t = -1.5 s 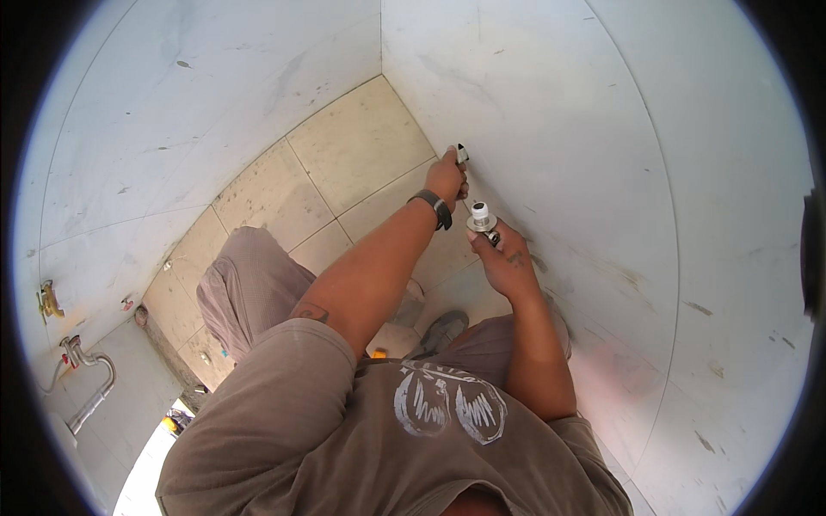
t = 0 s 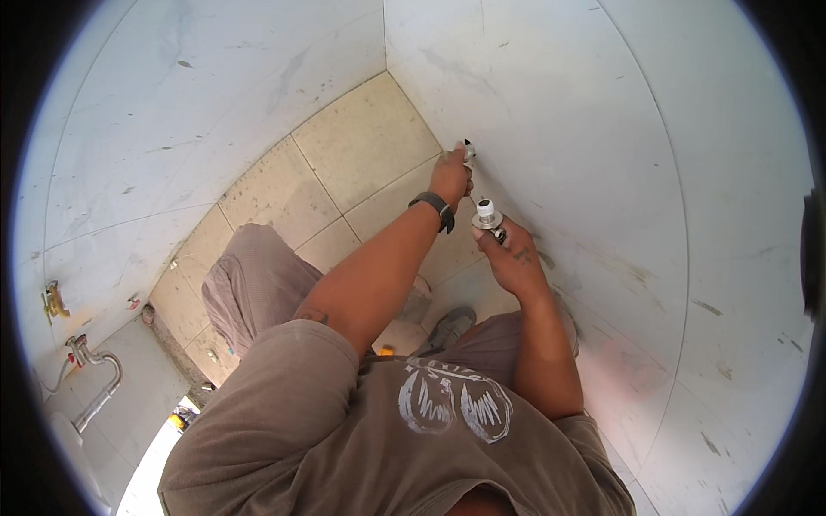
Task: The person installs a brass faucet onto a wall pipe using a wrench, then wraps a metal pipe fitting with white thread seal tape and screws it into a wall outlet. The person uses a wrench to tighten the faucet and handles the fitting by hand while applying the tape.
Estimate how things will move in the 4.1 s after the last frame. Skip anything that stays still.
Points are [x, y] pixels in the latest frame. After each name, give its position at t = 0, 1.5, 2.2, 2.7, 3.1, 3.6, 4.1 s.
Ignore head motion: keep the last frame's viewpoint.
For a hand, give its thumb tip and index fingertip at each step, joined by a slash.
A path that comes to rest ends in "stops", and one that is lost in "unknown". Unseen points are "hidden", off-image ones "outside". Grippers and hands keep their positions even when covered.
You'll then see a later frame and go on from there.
chrome angle valve with taped thread: [489, 221] [498, 222] [509, 227] [514, 228] [511, 227] [495, 189] [479, 150]
white threaded pipe plug: [467, 152] [472, 148] [474, 138] [469, 136] [393, 152] [287, 141] [287, 141]
left hand: [459, 144]/[469, 164] [468, 142]/[469, 157] [480, 136]/[495, 158] [484, 137]/[499, 155] [389, 156]/[409, 158] [469, 166]/[477, 175] [473, 160]/[472, 162]
right hand: [477, 230]/[479, 225] [483, 232]/[487, 230] [495, 233]/[497, 234] [500, 234]/[503, 236] [496, 233]/[501, 238] [481, 188]/[486, 190] [485, 144]/[479, 147]

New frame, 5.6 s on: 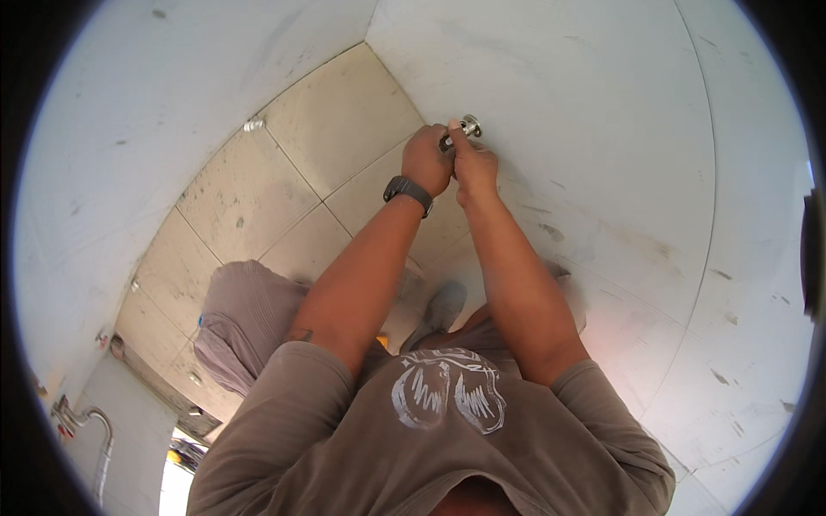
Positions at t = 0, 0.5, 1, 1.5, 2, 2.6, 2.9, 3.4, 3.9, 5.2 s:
left hand: [454, 146]/[448, 135] [452, 147]/[448, 129] [457, 129]/[451, 129] [462, 132]/[454, 131] [463, 133]/[457, 127] [438, 128]/[443, 142] [446, 129]/[448, 139] [458, 135]/[446, 126] [464, 136]/[449, 128] [448, 129]/[447, 133]
right hand: [452, 125]/[451, 141] [463, 130]/[453, 130] [466, 136]/[457, 130] [467, 136]/[454, 137] [462, 123]/[447, 134] [462, 133]/[451, 137] [464, 137]/[451, 137] [467, 140]/[458, 138] [453, 205]/[457, 195] [467, 131]/[453, 131]

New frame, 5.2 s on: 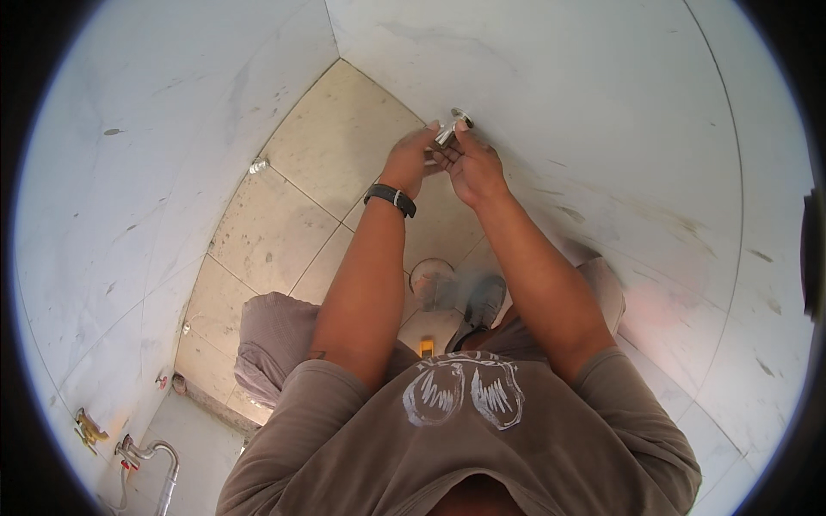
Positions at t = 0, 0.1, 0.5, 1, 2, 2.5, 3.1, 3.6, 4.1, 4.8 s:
left hand: [439, 124]/[442, 127] [440, 123]/[451, 132] [452, 115]/[460, 129] [462, 117]/[458, 126] [458, 126]/[450, 132] [455, 131]/[443, 123] [422, 115]/[431, 118] [433, 117]/[449, 121] [452, 120]/[456, 120] [460, 113]/[469, 119]
right hand: [460, 122]/[447, 124] [461, 122]/[447, 126] [462, 121]/[449, 133] [463, 149]/[463, 166] [489, 221]/[496, 203] [468, 232]/[473, 212] [462, 223]/[467, 202] [464, 224]/[470, 206] [479, 227]/[488, 215] [477, 231]/[488, 222]

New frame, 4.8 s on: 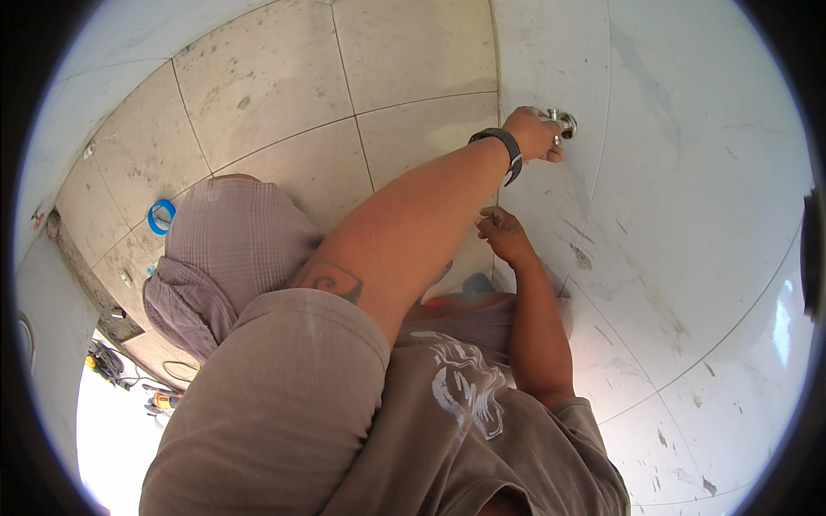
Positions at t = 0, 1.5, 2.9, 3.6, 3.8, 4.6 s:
left hand: [562, 125]/[556, 132] [544, 136]/[540, 116] [558, 130]/[545, 134] [543, 138]/[545, 122] [540, 137]/[544, 124] [555, 121]/[539, 121]
right hand: [474, 219]/[481, 215] [563, 114]/[537, 108] [553, 148]/[528, 137] [560, 135]/[532, 133] [561, 120]/[533, 120] [567, 135]/[546, 114]

